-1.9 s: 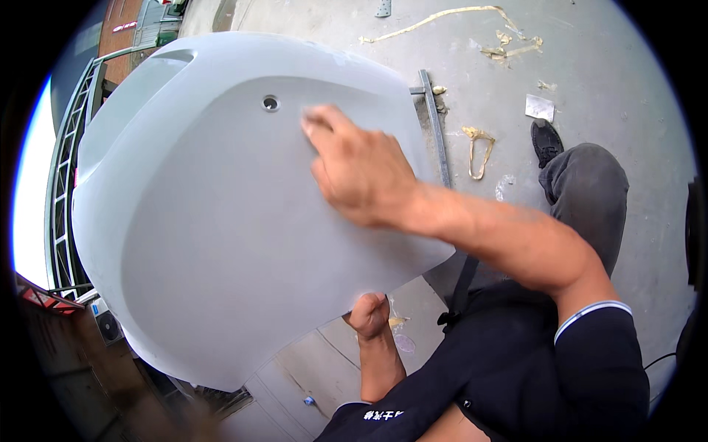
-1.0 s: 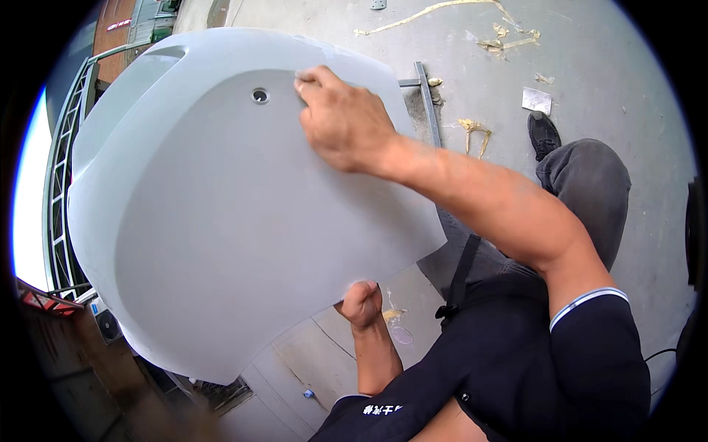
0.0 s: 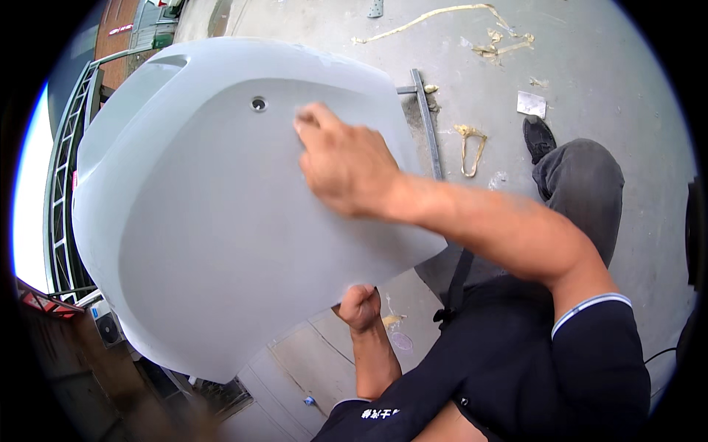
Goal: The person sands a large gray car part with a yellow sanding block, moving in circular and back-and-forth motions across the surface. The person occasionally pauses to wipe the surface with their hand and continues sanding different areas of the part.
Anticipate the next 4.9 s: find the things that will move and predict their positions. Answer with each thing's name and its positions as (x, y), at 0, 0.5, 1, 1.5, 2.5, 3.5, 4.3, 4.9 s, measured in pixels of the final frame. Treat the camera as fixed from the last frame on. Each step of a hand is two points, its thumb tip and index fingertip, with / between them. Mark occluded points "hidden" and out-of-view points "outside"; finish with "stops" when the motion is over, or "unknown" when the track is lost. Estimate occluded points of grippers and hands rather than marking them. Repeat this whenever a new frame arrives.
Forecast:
folded yellow sandpaper: (299, 119) (430, 22) (412, 36) (401, 44) (390, 48) (383, 17) (412, 92) (405, 83)
left hand: (359, 283)/(347, 267) (371, 279)/(346, 254) (362, 283)/(311, 277) (335, 167)/(271, 130) (362, 137)/(300, 126) (485, 106)/(476, 92) (419, 85)/(411, 82) (407, 97)/(401, 95)
right hand: (312, 140)/(312, 127) (430, 18)/(434, 35) (445, 61)/(442, 51) (405, 45)/(400, 40) (390, 40)/(385, 46) (382, 20)/(384, 19) (430, 85)/(412, 79) (423, 88)/(407, 88)

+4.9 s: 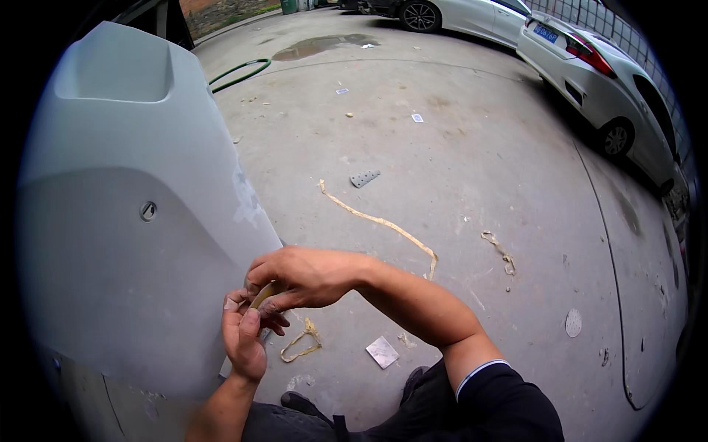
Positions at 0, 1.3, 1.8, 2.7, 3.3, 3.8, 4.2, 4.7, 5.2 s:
folded yellow sandpaper: (263, 295) (256, 260) (203, 229) (174, 245) (175, 238) (196, 212) (169, 238) (183, 216) (173, 234)
left hand: (249, 311)/(258, 295) (247, 341)/(199, 305) (127, 382)/(100, 364) (113, 371)/(113, 350) (115, 372)/(112, 348) (110, 372)/(111, 344) stops
right hand: (267, 316)/(263, 299) (262, 268)/(267, 260) (206, 244)/(203, 233) (182, 252)/(180, 245) (188, 242)/(185, 233) (194, 232)/(198, 224) (178, 247)/(180, 243) (183, 240)/(186, 235) (188, 230)/(179, 226)

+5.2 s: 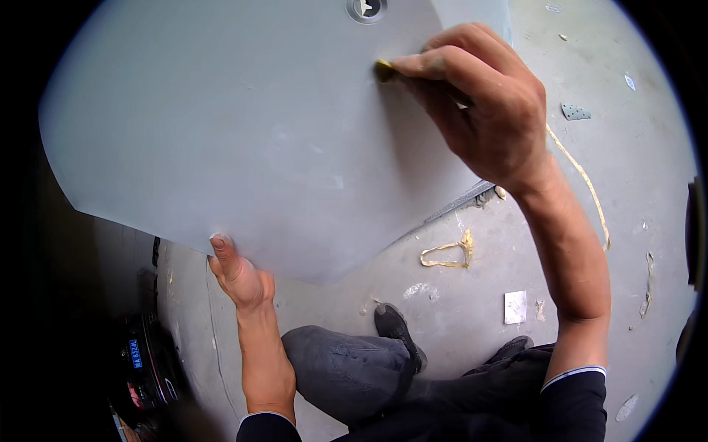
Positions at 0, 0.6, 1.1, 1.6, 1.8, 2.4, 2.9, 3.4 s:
folded yellow sandpaper: (385, 71) (405, 70) (374, 89) (403, 70) (411, 77) (399, 89) (355, 83) (464, 64)
left hand: (208, 242)/(228, 199) (218, 244)/(231, 203) (218, 237)/(233, 199) (219, 235)/(235, 198) (220, 235)/(236, 199) (221, 233)/(241, 197) (220, 230)/(239, 195) (242, 255)/(243, 209)
right hand: (412, 73)/(405, 60) (425, 78)/(418, 65) (419, 92)/(424, 83) (430, 82)/(424, 75) (426, 81)/(421, 73) (423, 87)/(421, 76) (394, 83)/(390, 65) (456, 75)/(472, 60)

